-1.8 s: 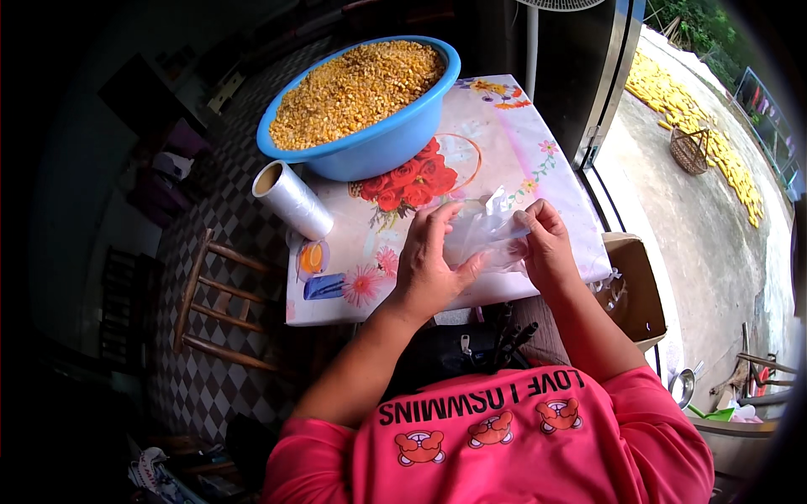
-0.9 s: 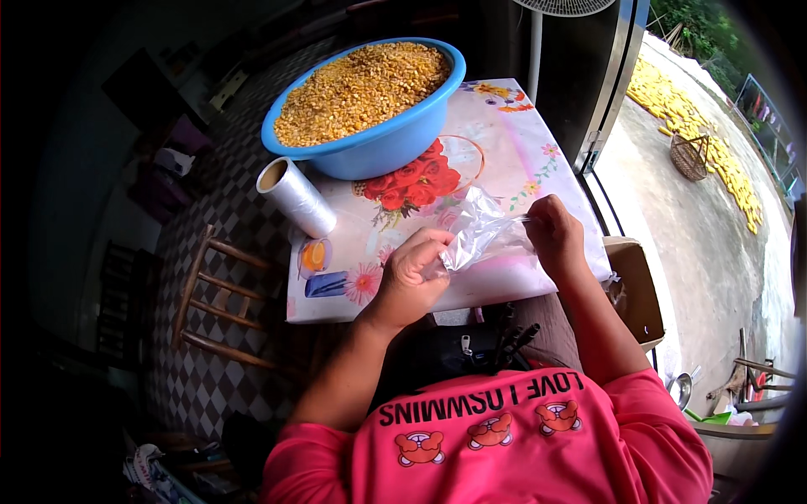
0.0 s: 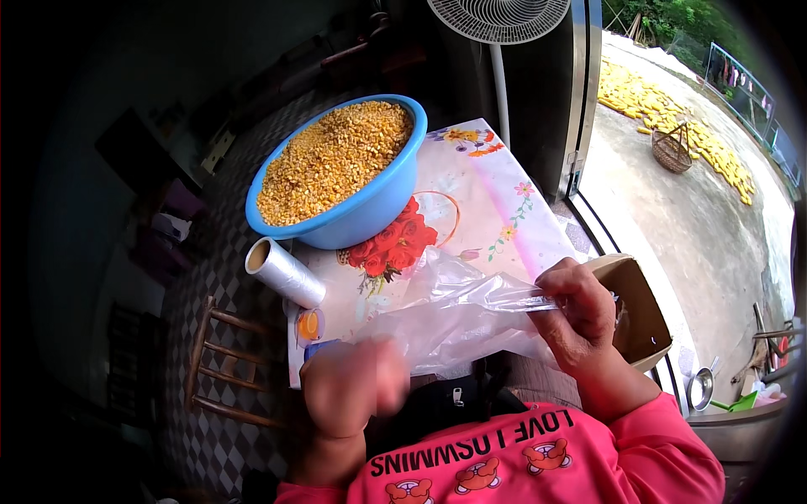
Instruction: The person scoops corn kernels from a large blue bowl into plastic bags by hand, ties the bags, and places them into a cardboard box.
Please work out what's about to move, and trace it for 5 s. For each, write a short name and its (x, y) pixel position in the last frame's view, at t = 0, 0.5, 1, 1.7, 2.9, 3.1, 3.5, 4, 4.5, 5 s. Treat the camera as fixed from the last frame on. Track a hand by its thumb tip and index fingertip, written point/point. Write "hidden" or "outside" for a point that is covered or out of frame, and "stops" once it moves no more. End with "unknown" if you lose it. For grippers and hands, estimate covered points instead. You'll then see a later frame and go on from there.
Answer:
clear plastic bag: (451, 312) (453, 301) (446, 289) (474, 277) (465, 306) (468, 296) (458, 270) (426, 267) (422, 248) (417, 255)
left hand: (373, 375)/(394, 348) (387, 373)/(406, 346) (379, 309)/(391, 278) (468, 314)/(479, 268) (370, 285)/(407, 267) (361, 288)/(397, 264) (367, 256)/(396, 238) (343, 237)/(361, 220) (366, 234)/(384, 221) (364, 240)/(386, 226)
right hand: (535, 305)/(539, 295) (526, 299)/(531, 287) (507, 271)/(507, 263) (521, 249)/(523, 248) (531, 271)/(525, 258) (546, 271)/(537, 245) (520, 220)/(515, 194) (477, 281)/(462, 279) (403, 159)/(407, 155) (361, 157)/(368, 147)

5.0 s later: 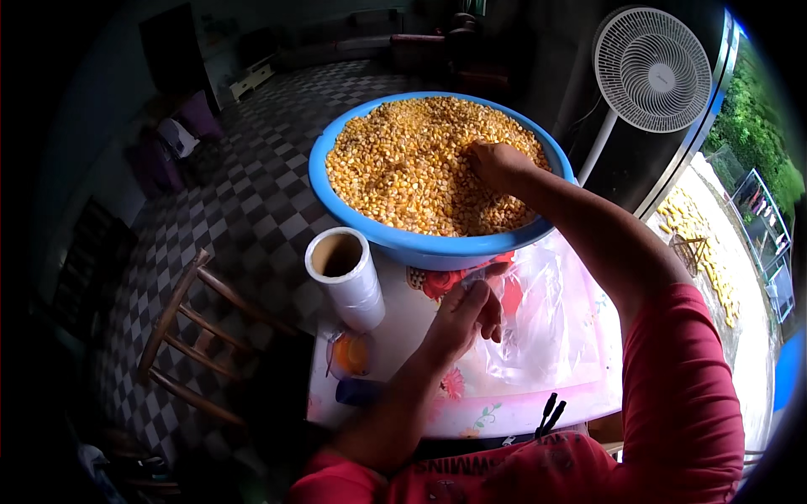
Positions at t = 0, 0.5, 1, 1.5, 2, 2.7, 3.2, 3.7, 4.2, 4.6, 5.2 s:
clear plastic bag: (535, 320) (526, 337) (545, 344) (546, 330) (550, 321) (547, 319) (540, 336) (543, 330) (544, 318) (537, 325) (537, 330)
left hand: (482, 281)/(500, 269) (472, 272)/(499, 260) (468, 268)/(497, 255) (476, 270)/(502, 257) (476, 273)/(506, 260) (475, 271)/(502, 260) (478, 272)/(502, 262) (479, 272)/(506, 263) (467, 270)/(498, 257) (470, 272)/(499, 257) (465, 267)/(494, 253)
right hand: (475, 168)/(482, 159) (508, 186)/(500, 215) (521, 317)/(524, 325) (562, 301)/(558, 295) (485, 190)/(488, 184) (510, 190)/(507, 210) (519, 321)/(525, 326) (566, 328)/(558, 325) (493, 207)/(497, 205) (428, 219)/(430, 217) (490, 248)/(500, 248)

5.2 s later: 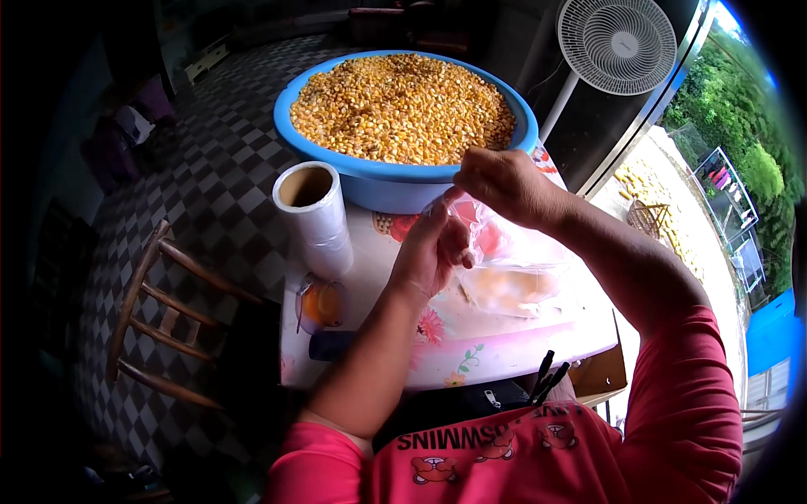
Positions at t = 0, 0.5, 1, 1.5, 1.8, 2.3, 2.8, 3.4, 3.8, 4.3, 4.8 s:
left hand: (437, 201)/(464, 191) (445, 204)/(471, 198) (447, 205)/(474, 200) (449, 205)/(476, 202) (445, 204)/(473, 200) (453, 206)/(477, 201) stops
right hand: (462, 179)/(472, 180) (515, 232)/(517, 231) (469, 157)/(480, 154) (404, 147)/(411, 148) (452, 130)/(461, 135) (521, 248)/(524, 248) (492, 182)/(496, 178) (409, 162)/(418, 163) (478, 132)/(484, 137) (528, 244)/(530, 245) (479, 173)/(481, 166)

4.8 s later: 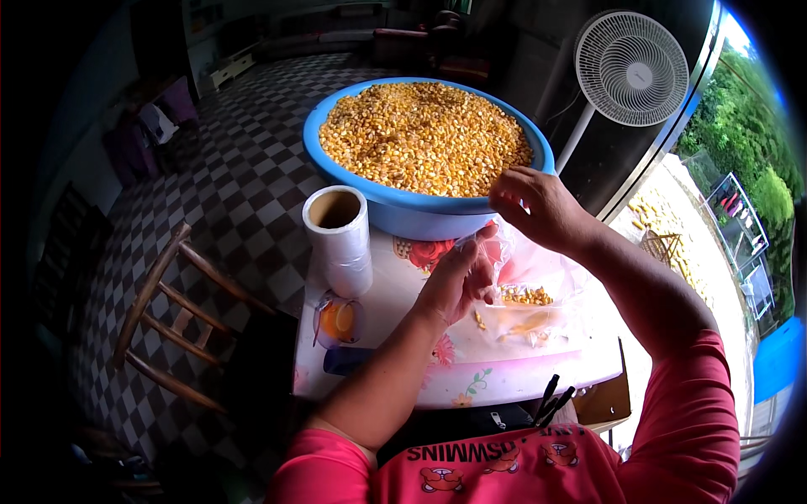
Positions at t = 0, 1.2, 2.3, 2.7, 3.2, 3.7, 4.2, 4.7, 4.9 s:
right hand: (494, 206)/(496, 200) (511, 252)/(513, 254) (481, 193)/(489, 202) (405, 190)/(418, 187) (479, 154)/(486, 158) (523, 278)/(528, 275) (527, 239)/(529, 238) (453, 188)/(466, 186) (442, 189)/(455, 186)

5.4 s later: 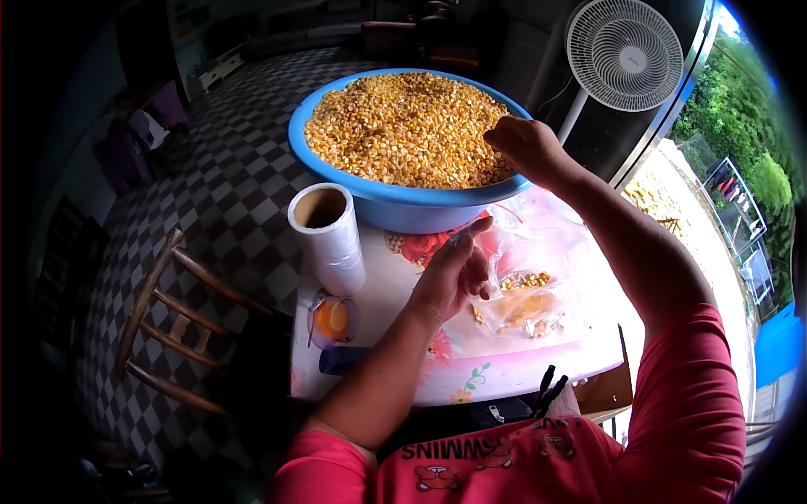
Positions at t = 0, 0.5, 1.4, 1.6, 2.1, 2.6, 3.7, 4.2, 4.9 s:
clear plastic bag: (527, 277) (524, 295) (531, 277) (530, 277) (529, 276) (530, 285) (530, 276) stops
right hand: (492, 143)/(495, 149) (505, 276)/(509, 276) (474, 163)/(477, 164) (426, 174)/(443, 178) (457, 147)/(462, 150) (508, 256)/(506, 256) (499, 182)/(503, 189) (451, 179)/(456, 176) (503, 165)/(502, 172)

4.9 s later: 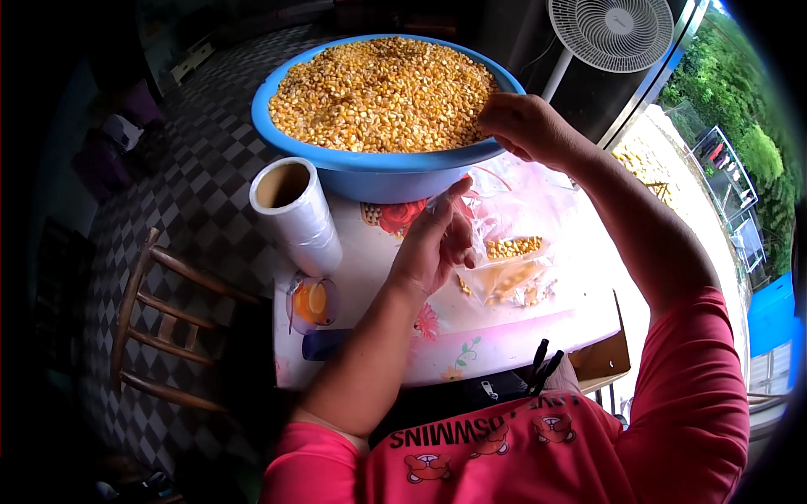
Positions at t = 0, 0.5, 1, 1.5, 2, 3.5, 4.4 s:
right hand: (482, 124)/(482, 132) (533, 253)/(533, 255) (524, 254)/(506, 245) (430, 132)/(431, 127) (404, 137)/(406, 136) (425, 127)/(423, 121) (442, 101)/(445, 104)

